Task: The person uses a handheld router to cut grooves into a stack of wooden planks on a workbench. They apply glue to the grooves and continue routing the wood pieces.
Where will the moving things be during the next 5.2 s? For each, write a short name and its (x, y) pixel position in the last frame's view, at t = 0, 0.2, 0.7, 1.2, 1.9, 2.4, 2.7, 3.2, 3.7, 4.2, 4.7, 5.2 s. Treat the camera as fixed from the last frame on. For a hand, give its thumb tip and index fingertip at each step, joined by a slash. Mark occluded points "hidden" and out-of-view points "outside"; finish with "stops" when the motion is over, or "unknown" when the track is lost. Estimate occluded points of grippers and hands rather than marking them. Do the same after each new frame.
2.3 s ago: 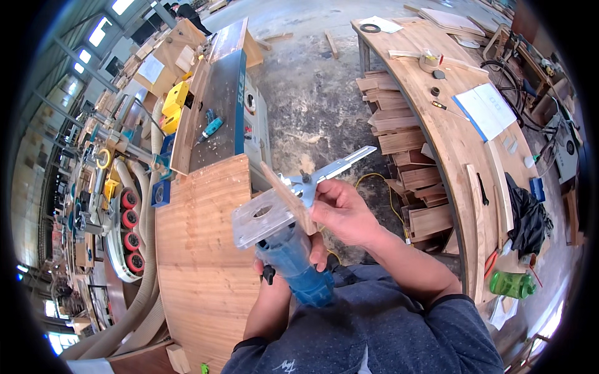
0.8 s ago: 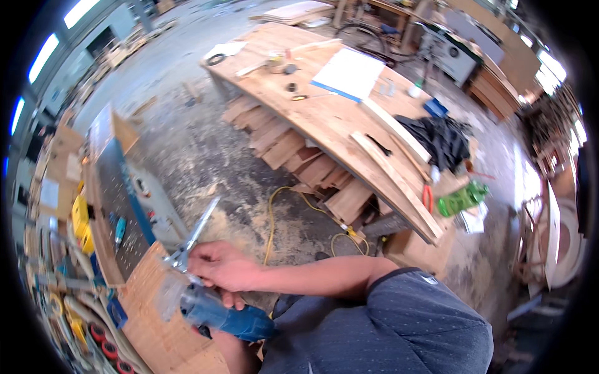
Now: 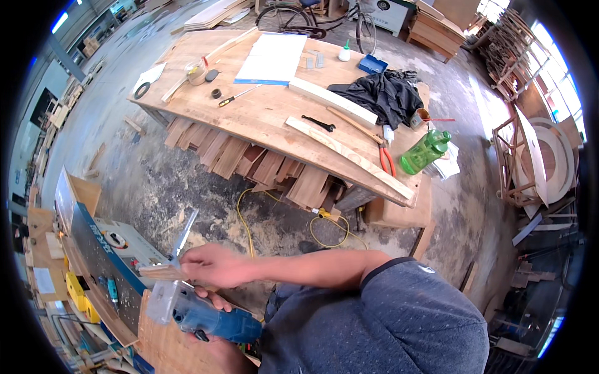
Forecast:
blue handheld router with edge guide: (198, 313) (205, 309) (218, 287) (213, 288) (199, 317) (198, 360) (211, 355) (211, 345) (212, 346) (213, 346) (206, 346) (216, 350)
orange-handled pliers: (386, 157) (386, 157) (379, 154) (374, 157) (298, 158) (185, 296) (179, 313) (183, 300) (191, 289) (312, 159) (318, 163) (318, 163)
small black wing nut: hidden hidden hidden hidden hidden (169, 323) (169, 326) (173, 314) (182, 309) (182, 301) (187, 292) (199, 300)
left hand: (191, 338)/(187, 281) (203, 333)/(191, 278) (223, 304)/(210, 273) (218, 304)/(207, 272) (215, 340)/(193, 300) outside/(185, 346) outside/(192, 344) (239, 368)/(198, 337) outside/(207, 333) (223, 369)/(206, 324) outside/(191, 316) outside/(206, 317)
right hand: (189, 265)/(189, 268) (288, 188)/(286, 184) (378, 162)/(382, 162) (378, 153)/(382, 161) (318, 181)/(312, 167) (232, 288)/(208, 297) (221, 295)/(194, 301) (223, 280)/(198, 287) (223, 267)/(203, 274) (313, 170)/(313, 167) (218, 248)/(190, 223) (218, 313)/(185, 307)

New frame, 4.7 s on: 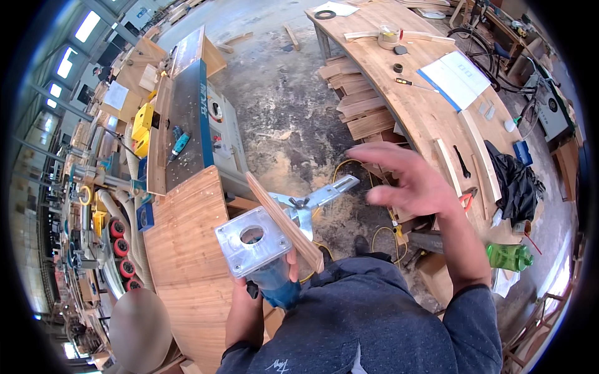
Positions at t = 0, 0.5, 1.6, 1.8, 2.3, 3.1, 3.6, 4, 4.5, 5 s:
blue handheld router with edge guide: (267, 260) (272, 270) (268, 265) (266, 265) (257, 265) (257, 274) (260, 266) (236, 276) (205, 286) (216, 278)
small black wing nut: (299, 203) (308, 219) hidden hidden (291, 223) (293, 240) (295, 228) (252, 234) (227, 248) (215, 255)
left hand: (235, 285)/(279, 224) (243, 289)/(286, 235) (244, 288)/(288, 238) (244, 289)/(287, 240) (213, 271)/(273, 233) (235, 259)/(280, 240) (242, 247)/(285, 231) (213, 284)/(241, 252) (190, 280)/(203, 272) (211, 276)/(219, 274)
right hand: (370, 194)/(359, 154) (320, 245)/(290, 215) (319, 264)/(289, 225) (315, 264)/(280, 220) (308, 257)/(274, 216) (301, 285)/(259, 207) (307, 241)/(294, 226) (260, 243)/(255, 236) (204, 260)/(210, 256) (208, 263)/(211, 263)

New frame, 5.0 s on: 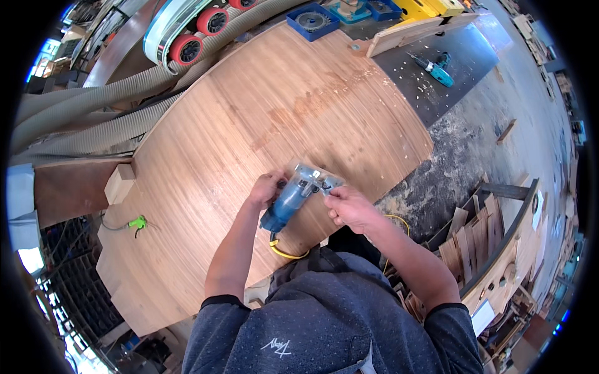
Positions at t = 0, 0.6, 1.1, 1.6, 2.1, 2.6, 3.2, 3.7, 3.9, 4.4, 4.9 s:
blue handheld router with edge guide: (293, 195) (279, 182) (281, 185) (280, 184) (279, 189) (280, 183) (287, 189) stops
small black wing nut: (327, 185) (313, 173) (300, 161) hidden hidden hidden hidden (297, 162) stops
left hand: (281, 170)/(288, 178) (302, 176)/(289, 158) (304, 171)/(294, 160) (301, 174)/(291, 164) (300, 176)/(289, 169) (292, 175)/(286, 165) (284, 177)/(291, 160) (286, 174)/(286, 162) stops
right hand: (324, 200)/(325, 203) (300, 165)/(302, 175) (307, 158)/(307, 161) (296, 164)/(297, 166) (300, 165)/(292, 163) (293, 163)/(288, 160) (301, 168)/(294, 167) (306, 164)/(299, 161) stops

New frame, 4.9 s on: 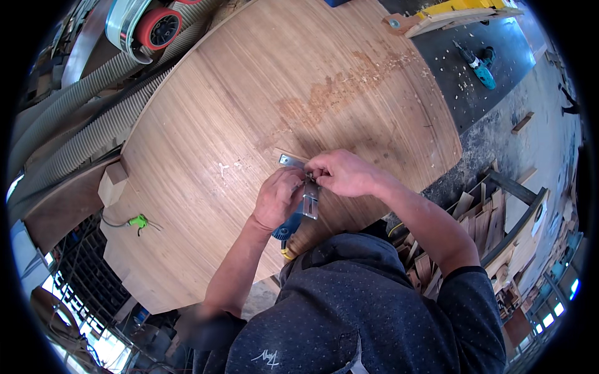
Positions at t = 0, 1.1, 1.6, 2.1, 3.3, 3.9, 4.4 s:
small black wing nut: (312, 176) (316, 180) (324, 185) hidden hidden (328, 182) (316, 186)
left hand: (300, 187)/(299, 180) (303, 189)/(303, 182) (307, 193)/(304, 183) (314, 188)/(309, 183) (321, 187)/(315, 184) (310, 191)/(312, 184) (299, 195)/(303, 189)
right hand: (321, 179)/(314, 175) (327, 182)/(316, 176) (323, 194)/(316, 179) (328, 185)/(320, 173) (334, 179)/(332, 172) (327, 188)/(323, 178) (318, 193)/(315, 185)

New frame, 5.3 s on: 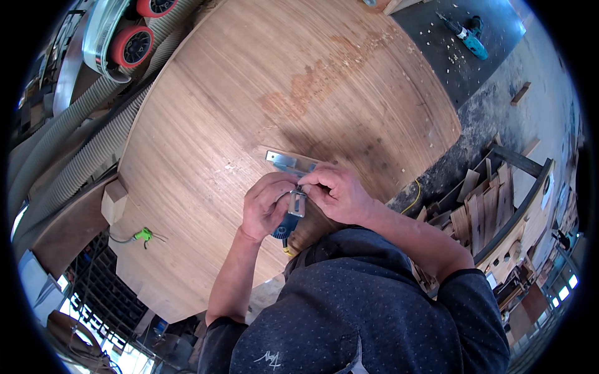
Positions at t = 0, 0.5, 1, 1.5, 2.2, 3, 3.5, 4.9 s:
small black wing nut: (302, 187) (304, 181) (321, 169) (320, 176) (310, 182) stops
left hand: (289, 193)/(292, 186) (295, 193)/(297, 184) (299, 193)/(299, 183) (299, 191)/(299, 182) (300, 191)/(301, 182) (301, 191)/(301, 181) stops
right hand: (307, 187)/(303, 183) (309, 184)/(304, 180) (321, 174)/(310, 168) (315, 183)/(310, 176) (311, 182)/(310, 177) (307, 177)/(306, 176) (304, 179)/(311, 178) (306, 171)/(316, 177)

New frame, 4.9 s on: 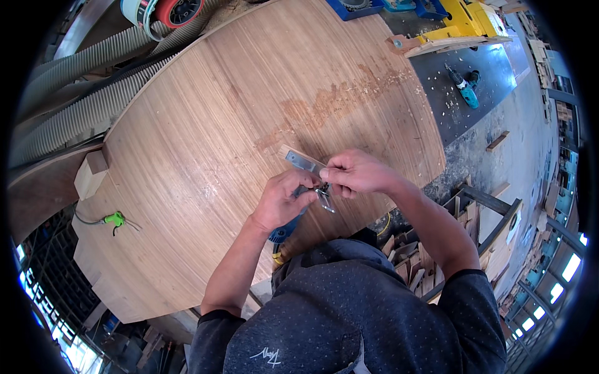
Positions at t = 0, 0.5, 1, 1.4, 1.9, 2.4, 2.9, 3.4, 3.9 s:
blue handheld router with edge guide: (296, 209) (295, 208) (296, 209) (296, 209) (297, 208) (299, 196) (326, 202) (383, 263) (396, 313)
left hand: (317, 197)/(310, 185) (315, 196)/(310, 185) (314, 195)/(308, 185) (313, 195)/(307, 185) (313, 194)/(307, 184) (302, 210)/(284, 183) (321, 232)/(308, 208) (365, 287)/(374, 261) (368, 315)/(385, 302)
right hand: (322, 176)/(329, 184) (322, 177)/(332, 186) (331, 186)/(329, 191) (332, 184)/(331, 187) (319, 178)/(325, 179) (317, 215)/(322, 206) (317, 200)/(323, 186) (382, 277)/(397, 242) (396, 332)/(414, 313)

